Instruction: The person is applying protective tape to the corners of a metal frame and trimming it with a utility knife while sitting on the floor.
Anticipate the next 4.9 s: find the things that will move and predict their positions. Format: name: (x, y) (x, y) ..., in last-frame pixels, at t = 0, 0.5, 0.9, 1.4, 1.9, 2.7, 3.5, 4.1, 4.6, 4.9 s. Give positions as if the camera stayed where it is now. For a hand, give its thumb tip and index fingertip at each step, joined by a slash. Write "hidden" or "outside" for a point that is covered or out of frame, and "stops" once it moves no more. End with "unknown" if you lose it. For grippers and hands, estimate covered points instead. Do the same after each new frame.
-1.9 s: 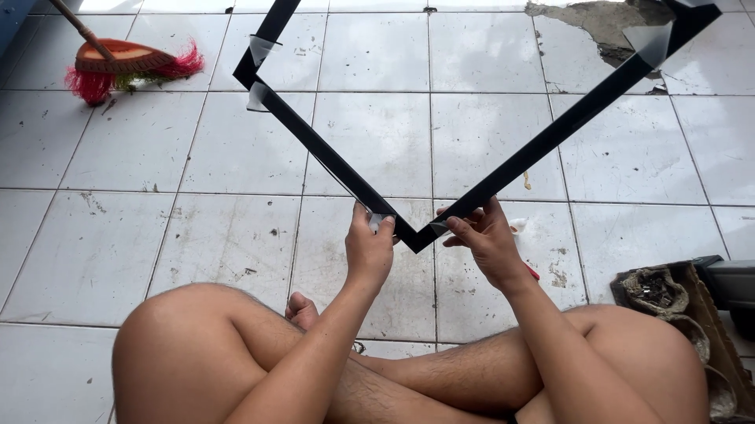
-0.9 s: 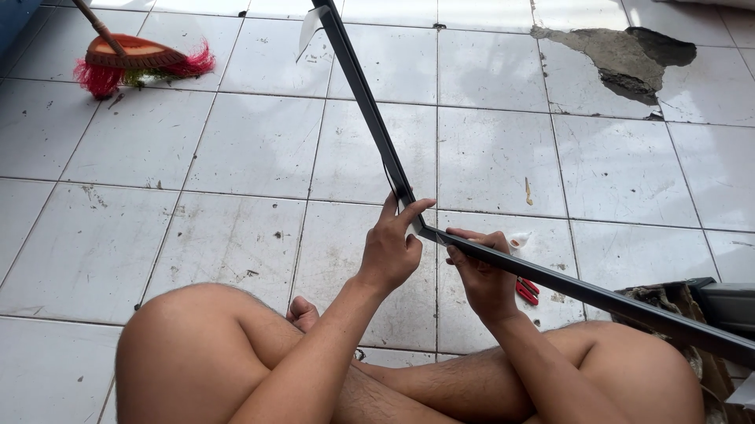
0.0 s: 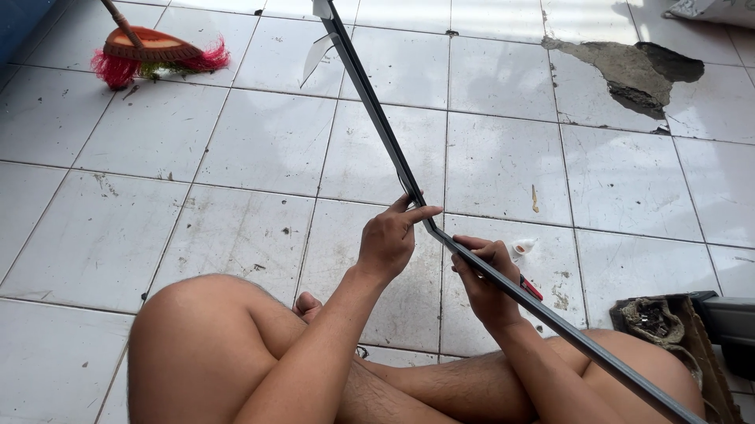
dark grey rectangular metal frame: (446, 239) (443, 246) (446, 252) (447, 256) (452, 264) stops
small white glue bottle: (521, 249) (521, 249) (521, 249) (521, 249) (521, 249) (521, 249) (526, 241) (481, 252) stops
left hand: (407, 215)/(443, 208) (435, 254)/(436, 216) (431, 254)/(434, 230) (435, 254)/(441, 238) (443, 263)/(446, 246) stops
right hand: (456, 255)/(472, 254) (447, 259)/(466, 254) (449, 262)/(470, 258) (433, 257)/(440, 242) (469, 285)/(465, 254) (449, 269)/(445, 245) (517, 241)/(520, 239) (471, 266)/(468, 256) stops

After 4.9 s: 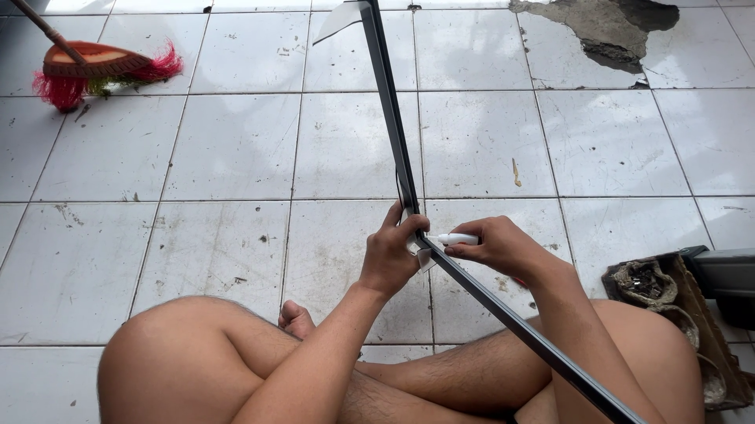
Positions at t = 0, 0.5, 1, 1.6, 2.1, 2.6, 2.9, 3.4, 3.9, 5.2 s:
dark grey rectangular metal frame: (434, 252) (434, 253) (434, 253) (433, 253) (436, 254) (435, 251) (437, 249) (517, 225) (554, 168) (490, 177)
small white glue bottle: (458, 238) (456, 237) (456, 236) (468, 233) (511, 213) (514, 222) stops
left hand: (425, 252)/(426, 232) (424, 251)/(426, 234) (425, 252)/(427, 234) (424, 252)/(426, 233) (424, 251)/(425, 231) (422, 249)/(420, 229) (418, 241)/(412, 222) (406, 209)/(378, 173) (406, 206)/(398, 212) (401, 207)/(390, 213)
right hand: (448, 253)/(446, 243) (446, 250)/(446, 243) (447, 247)/(447, 243) (453, 253)/(455, 244) (503, 219)/(509, 207) (533, 239)/(547, 208) (432, 258)/(426, 234) (454, 238)/(456, 226) (461, 226)/(455, 216) (458, 212)/(443, 213)

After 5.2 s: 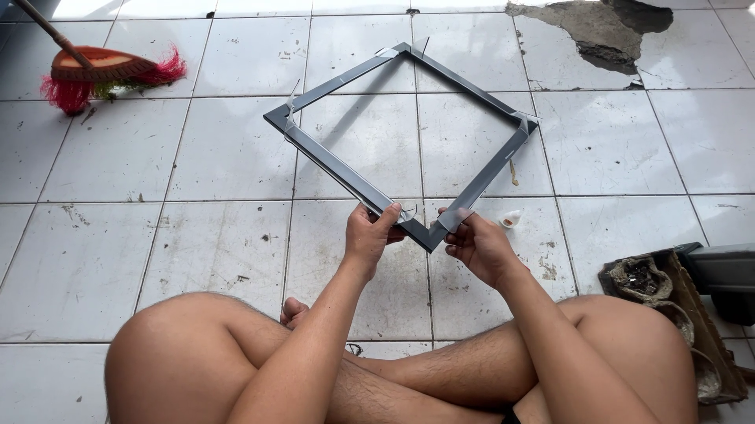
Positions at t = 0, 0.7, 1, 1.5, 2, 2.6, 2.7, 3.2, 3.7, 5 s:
dark grey rectangular metal frame: (486, 175) (489, 175) (493, 172) (533, 128) (347, 133) (322, 184) (321, 186) stops
small white glue bottle: (510, 219) (510, 219) (510, 219) (510, 219) (510, 219) (504, 211) (496, 209) (463, 234) (460, 233) (515, 221)
left hand: (400, 205)/(389, 211) (401, 205)/(390, 212) (402, 206)/(392, 213) (382, 193)/(356, 192) (431, 196)/(425, 186) (379, 195)/(376, 193) (379, 196)/(376, 194) (376, 201)/(374, 197) (377, 201)/(373, 196) (382, 206)/(375, 198)
right hand: (456, 210)/(441, 211) (469, 205)/(447, 220) (450, 212)/(440, 209) (452, 206)/(449, 194) (431, 219)/(433, 196) (498, 212)/(495, 208) (485, 211)/(482, 207) (451, 249)/(456, 240) (449, 246)/(453, 236) (507, 229)/(512, 215)

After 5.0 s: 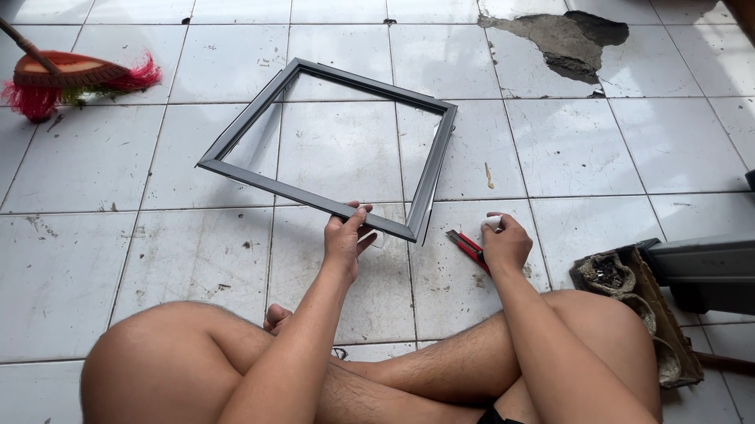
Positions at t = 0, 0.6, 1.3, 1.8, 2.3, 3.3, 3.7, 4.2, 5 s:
dark grey rectangular metal frame: (303, 197) (298, 206) (530, 159) (506, 172) (480, 187) (354, 231) (480, 190) (337, 198) (456, 168)
left hand: (364, 211)/(358, 203) (369, 226)/(353, 216) (360, 192)/(358, 198) (383, 207)/(370, 192) (326, 203)/(340, 190) (279, 204)/(312, 201) (433, 254)/(420, 222) (298, 186)/(308, 178) (364, 206)/(359, 205)
right hand: (484, 230)/(489, 217) (424, 246)/(420, 226) (461, 194)/(454, 185) (436, 207)/(431, 199) (476, 191)/(468, 185) (475, 201)/(462, 193) (454, 201)/(449, 194) (441, 234)/(435, 235) (438, 204)/(426, 204)

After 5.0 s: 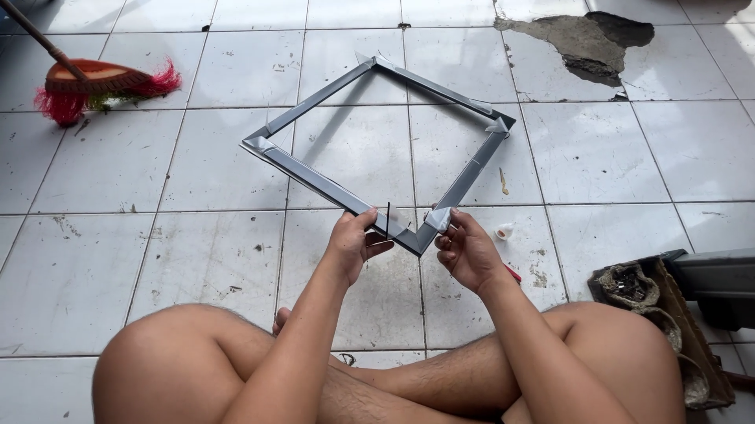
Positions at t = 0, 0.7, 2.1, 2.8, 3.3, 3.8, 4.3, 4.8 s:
dark grey rectangular metal frame: (470, 174) (522, 198) (429, 247) (425, 252) stops
small white glue bottle: (504, 232) (504, 232) (504, 232) (486, 215) (447, 240) (439, 239) stops
left hand: (375, 212)/(371, 211) (381, 200)/(354, 177) (411, 244)/(403, 214) (411, 252)/(410, 222) stops
right hand: (450, 211)/(438, 211) (430, 227)/(432, 215) (430, 262)/(417, 229) (469, 216)/(468, 216) (434, 251)/(438, 243) (428, 245)/(430, 238) stops

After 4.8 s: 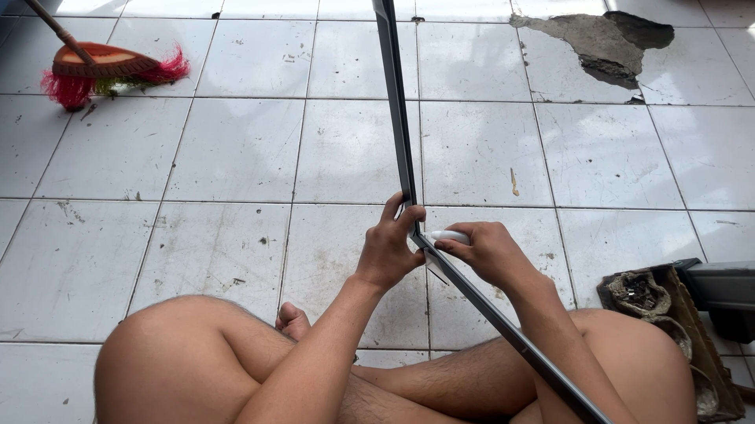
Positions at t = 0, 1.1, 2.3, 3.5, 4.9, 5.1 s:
dark grey rectangular metal frame: (434, 253) (434, 250) (511, 178) (555, 165) (301, 188) (311, 192)
small white glue bottle: (449, 237) (514, 226) (509, 226) hidden (454, 232) (454, 240)
left hand: (420, 251)/(423, 221) (420, 251)/(413, 216) (400, 202)/(388, 208) (476, 238)/(475, 201) (371, 203)/(360, 200) (374, 206)/(363, 202)
right hand: (439, 244)/(440, 237) (511, 237)/(526, 210) (466, 209)/(455, 220) (461, 219)/(465, 216) (445, 247)/(448, 239) (446, 252)/(450, 243)

